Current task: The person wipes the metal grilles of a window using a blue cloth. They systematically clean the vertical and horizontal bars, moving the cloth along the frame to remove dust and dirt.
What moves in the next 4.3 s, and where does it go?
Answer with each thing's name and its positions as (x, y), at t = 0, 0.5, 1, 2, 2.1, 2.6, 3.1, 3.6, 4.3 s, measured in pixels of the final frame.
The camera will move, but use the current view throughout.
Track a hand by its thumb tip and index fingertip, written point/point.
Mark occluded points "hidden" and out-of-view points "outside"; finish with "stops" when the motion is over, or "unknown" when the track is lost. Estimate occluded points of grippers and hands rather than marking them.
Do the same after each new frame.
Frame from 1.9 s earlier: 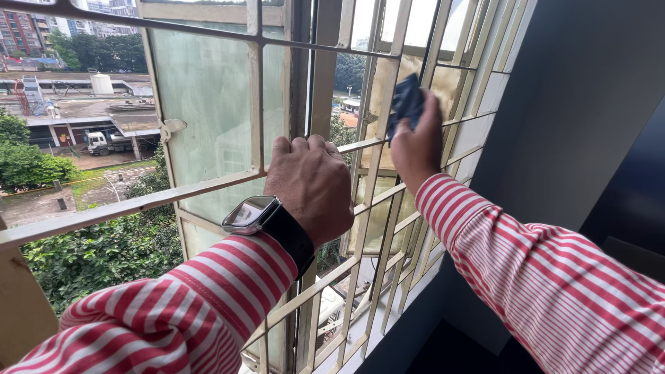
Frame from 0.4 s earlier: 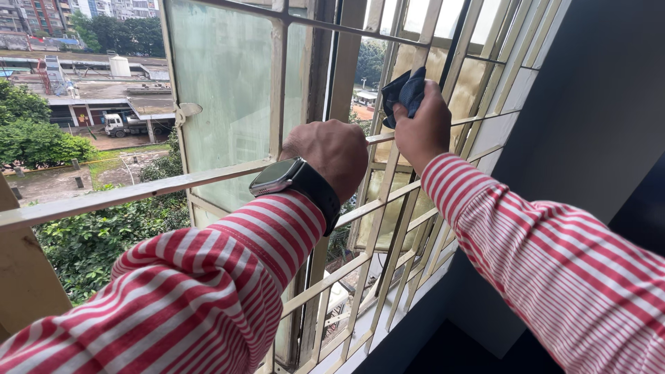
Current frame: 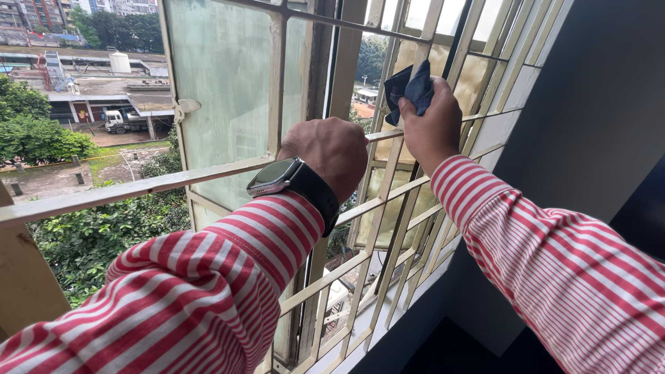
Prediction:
blue cloth: (409, 90) (413, 91) (417, 73) (412, 71) (407, 83) (405, 94) (438, 82) (423, 101) (419, 141)
left hand: (355, 147)/(344, 154) (353, 148)/(345, 158) (352, 148)/(341, 160) (345, 149)/(337, 160) (345, 150)/(335, 159) (343, 143)/(333, 163) (344, 143)/(332, 161) (346, 146)/(335, 160) (348, 148)/(338, 161)
right hand: (401, 97)/(418, 84) (402, 100)/(422, 87) (401, 82)/(425, 68) (400, 72)/(423, 60) (398, 88)/(416, 80) (395, 101)/(417, 90) (429, 91)/(454, 76) (418, 111)/(432, 87) (422, 148)/(413, 122)

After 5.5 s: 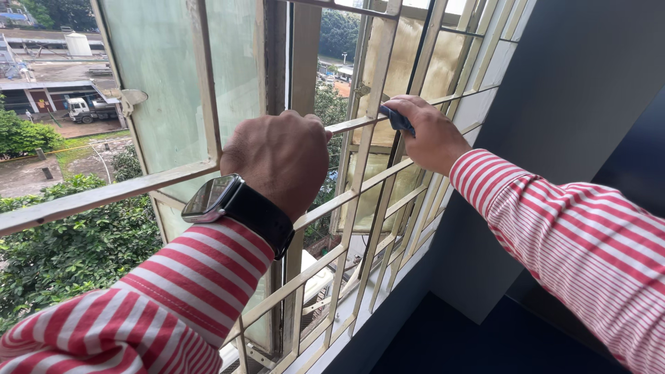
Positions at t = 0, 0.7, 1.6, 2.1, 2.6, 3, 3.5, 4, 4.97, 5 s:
blue cloth: (398, 119) (394, 115) (394, 117) (394, 111) (397, 104) (383, 60) (395, 43) outside (424, 11) (423, 6)
left hand: (312, 136)/(296, 151) (327, 128)/(300, 153) (322, 133)/(290, 155) (323, 119)/(295, 142) (312, 128)/(286, 151) (309, 144)/(286, 151) (337, 156)/(292, 167) (385, 101)/(363, 34) (402, 74)/(376, 61) (402, 75)/(376, 61)
right hand: (406, 131)/(387, 103) (396, 125)/(389, 100) (395, 129)/(380, 99) (398, 126)/(383, 96) (394, 117)/(384, 90) (380, 74)/(389, 54) (398, 46)/(396, 31) (426, 5)/outside (434, 52)/(420, 18) (440, 50)/(422, 12)

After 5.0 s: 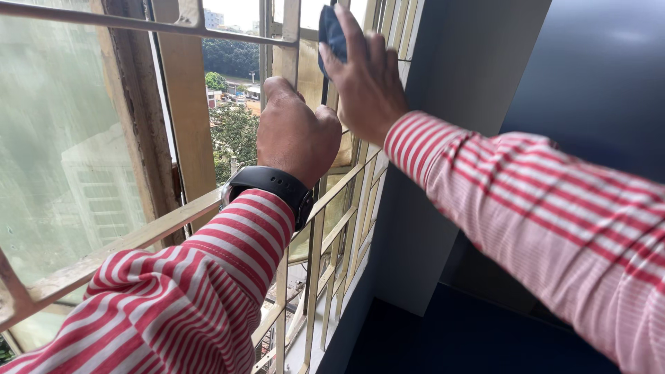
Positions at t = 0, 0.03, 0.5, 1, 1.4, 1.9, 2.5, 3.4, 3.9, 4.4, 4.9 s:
blue cloth: (330, 36) (329, 31) (328, 87) (337, 24) (336, 65) (338, 46) (337, 103) (334, 71) (335, 100) (334, 76) (336, 72)
left hand: (320, 107)/(288, 94) (320, 108)/(288, 94) (322, 114)/(289, 97) (321, 115)/(293, 98) (322, 102)/(291, 94) (299, 65)/(293, 88) stops
right hand: (348, 78)/(328, 44) (354, 75)/(329, 37) (349, 111)/(322, 106) (364, 33)/(329, 19) (343, 92)/(319, 72) (364, 66)/(328, 61) (355, 135)/(322, 131) (351, 103)/(322, 91) (351, 132)/(327, 127) (353, 102)/(323, 86) (356, 101)/(324, 87)

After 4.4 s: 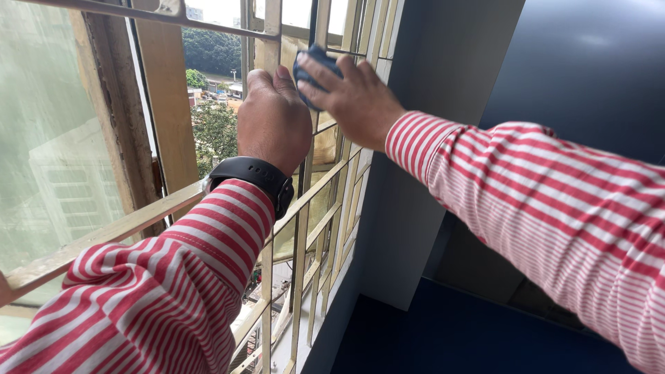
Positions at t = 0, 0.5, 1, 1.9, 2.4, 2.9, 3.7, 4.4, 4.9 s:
blue cloth: (316, 75) (318, 71) (319, 96) (267, 104) (263, 133) (280, 104) (275, 104) (275, 118) (262, 113)
left hand: (279, 66)/(277, 86) (281, 67)/(278, 88) (306, 106)/(261, 71) (295, 221)/(291, 186) (277, 226)/(252, 199) stops
right hand: (335, 100)/(305, 84) (338, 99)/(307, 85) (335, 120)/(305, 111) (311, 129)/(265, 98) (294, 161)/(258, 140) (306, 115)/(263, 109) (303, 116)/(257, 106) (303, 142)/(260, 138) (303, 148)/(260, 131)

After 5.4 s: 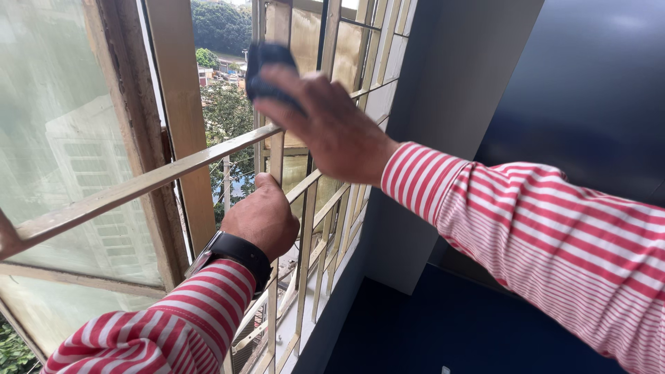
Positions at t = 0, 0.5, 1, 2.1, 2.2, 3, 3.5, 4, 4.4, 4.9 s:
blue cloth: (271, 76) (275, 88) (278, 92) (296, 71) (296, 80) (287, 99) (307, 122) (307, 121) (306, 120) (305, 126)
right hand: (310, 119)/(265, 102) (310, 123)/(265, 112) (323, 127)/(268, 115) (292, 79)/(301, 39) (289, 81)/(298, 45) (279, 108)/(286, 95) (315, 129)/(296, 102) (314, 131)/(294, 105) (315, 130)/(294, 102) (310, 136)/(291, 106)

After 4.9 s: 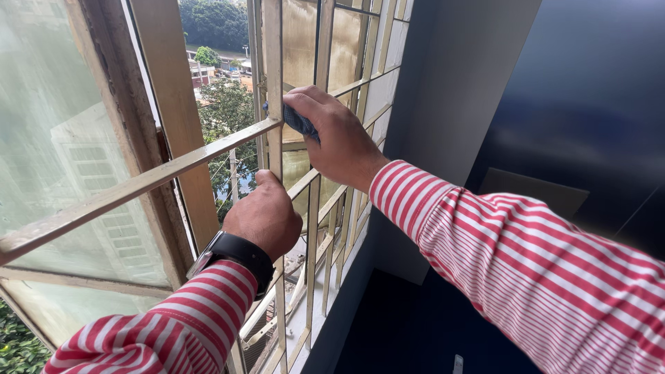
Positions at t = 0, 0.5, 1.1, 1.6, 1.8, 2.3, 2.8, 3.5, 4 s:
blue cloth: (299, 121) (303, 120) (300, 121) (300, 111) (294, 115) (276, 97) (280, 119) (293, 141) (284, 176)
left hand: (283, 210)/(258, 183) (286, 210)/(261, 184) (283, 211)/(256, 183) (282, 210)/(259, 184) (283, 210)/(257, 182) (284, 203)/(254, 174) (284, 202)/(257, 179) (264, 153)/(287, 166) (253, 138)/(280, 168)
right hand: (306, 131)/(285, 101) (312, 133)/(291, 101) (308, 131)/(286, 101) (312, 129)/(294, 93) (311, 143)/(293, 95) (293, 150)/(276, 86) (297, 163)/(274, 100) (289, 172)/(303, 119) (276, 206)/(285, 159)

